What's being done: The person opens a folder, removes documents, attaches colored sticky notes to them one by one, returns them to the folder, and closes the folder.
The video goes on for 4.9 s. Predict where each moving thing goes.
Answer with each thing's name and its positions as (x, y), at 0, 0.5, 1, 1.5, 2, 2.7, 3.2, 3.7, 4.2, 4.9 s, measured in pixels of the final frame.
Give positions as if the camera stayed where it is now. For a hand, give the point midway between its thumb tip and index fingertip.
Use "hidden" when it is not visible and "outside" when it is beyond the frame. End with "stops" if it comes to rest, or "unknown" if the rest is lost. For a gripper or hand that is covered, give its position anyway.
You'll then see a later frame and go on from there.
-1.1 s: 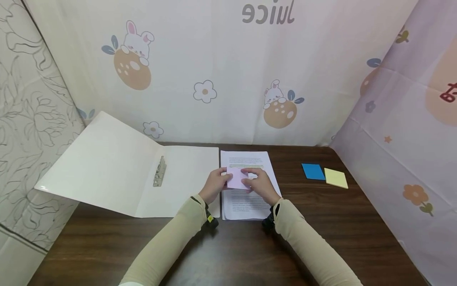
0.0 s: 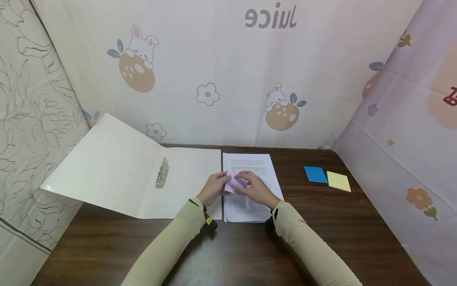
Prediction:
pink sticky note pad: (231, 187) (236, 188) (236, 192) (234, 181) (224, 182) (216, 187) (211, 195) (197, 202) (184, 211) (167, 229)
single pink sticky note: (236, 180) (239, 176) (240, 176) (240, 163) (261, 149) (252, 162) (252, 164) (253, 167) stops
left hand: (239, 175) (241, 174) (241, 184) (235, 183) (224, 186) (220, 182) (217, 186) (202, 192) (190, 202) (173, 222)
right hand: (241, 184) (247, 180) (248, 179) (250, 166) (267, 153) (262, 168) (263, 169) (263, 172) stops

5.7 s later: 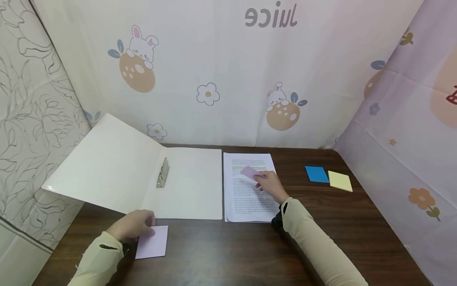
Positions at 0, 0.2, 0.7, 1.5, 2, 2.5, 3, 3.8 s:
single pink sticky note: (250, 172) (249, 173) (249, 174) (248, 175) (244, 175) (242, 175) (239, 177) (238, 178)
left hand: (157, 233) (157, 233) (162, 224) (188, 203) (205, 195) (220, 185) (232, 178) (239, 178)
right hand: (261, 177) (261, 178) (261, 180) (260, 180) (257, 180) (254, 180) (252, 182) (248, 182)

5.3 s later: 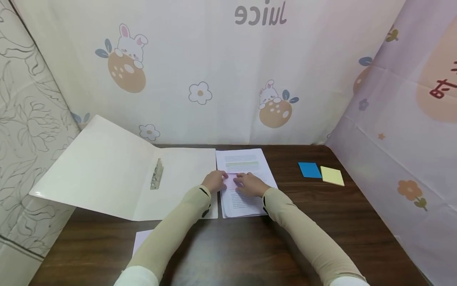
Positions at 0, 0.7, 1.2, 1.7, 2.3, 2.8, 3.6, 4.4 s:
right hand: (242, 185) (236, 185) (242, 184) (238, 184) (242, 184) (239, 185) (260, 176) (293, 165)

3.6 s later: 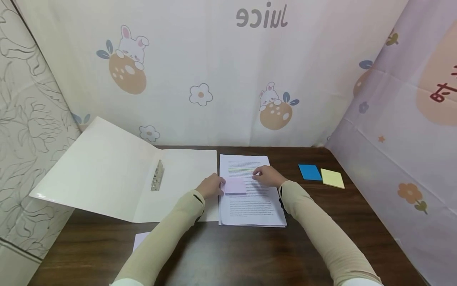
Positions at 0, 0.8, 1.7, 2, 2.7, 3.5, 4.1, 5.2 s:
blue sticky note pad: (310, 172) (310, 172) (310, 172) (305, 172) (303, 177) (295, 173) (282, 172) (260, 169)
left hand: (230, 190) (229, 190) (229, 191) (229, 193) (229, 191) (229, 189) (230, 186) (233, 178)
right hand: (260, 177) (293, 167) (307, 177) (315, 175) (315, 180) (311, 168) (298, 167) (276, 165)

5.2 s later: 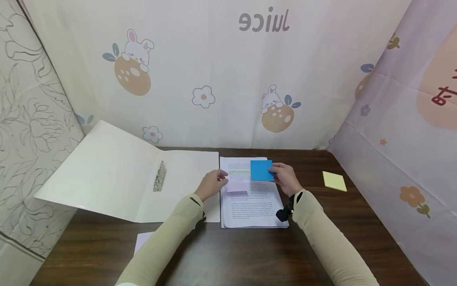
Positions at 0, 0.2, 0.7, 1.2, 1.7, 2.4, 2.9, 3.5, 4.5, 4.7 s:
blue sticky note pad: (261, 170) (258, 170) (248, 172) (241, 176) (237, 179) (235, 182) (235, 184) (234, 189) stops
right hand: (278, 167) (274, 167) (264, 168) (257, 173) (251, 174) (241, 183) (238, 187) (244, 182) (246, 180) (248, 180)

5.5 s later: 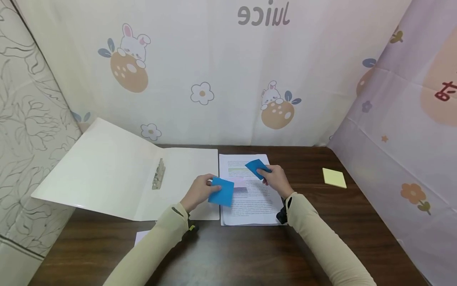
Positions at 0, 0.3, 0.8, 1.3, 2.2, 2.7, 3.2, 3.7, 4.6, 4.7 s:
blue sticky note pad: (222, 192) (215, 195) (203, 210) (191, 224) (183, 244) (179, 247) stops
single blue sticky note: (258, 168) (257, 169) (258, 170) (258, 171) (257, 172) (257, 170) (255, 172) (253, 171) (246, 177) (245, 176)
left hand: (226, 185) (220, 187) (211, 202) (200, 216) (189, 236) (189, 234) (199, 212) (213, 199) (238, 179) (240, 178)
right hand: (266, 173) (265, 174) (267, 174) (267, 174) (266, 174) (267, 174) (267, 174) (265, 175) (257, 178) (256, 178)

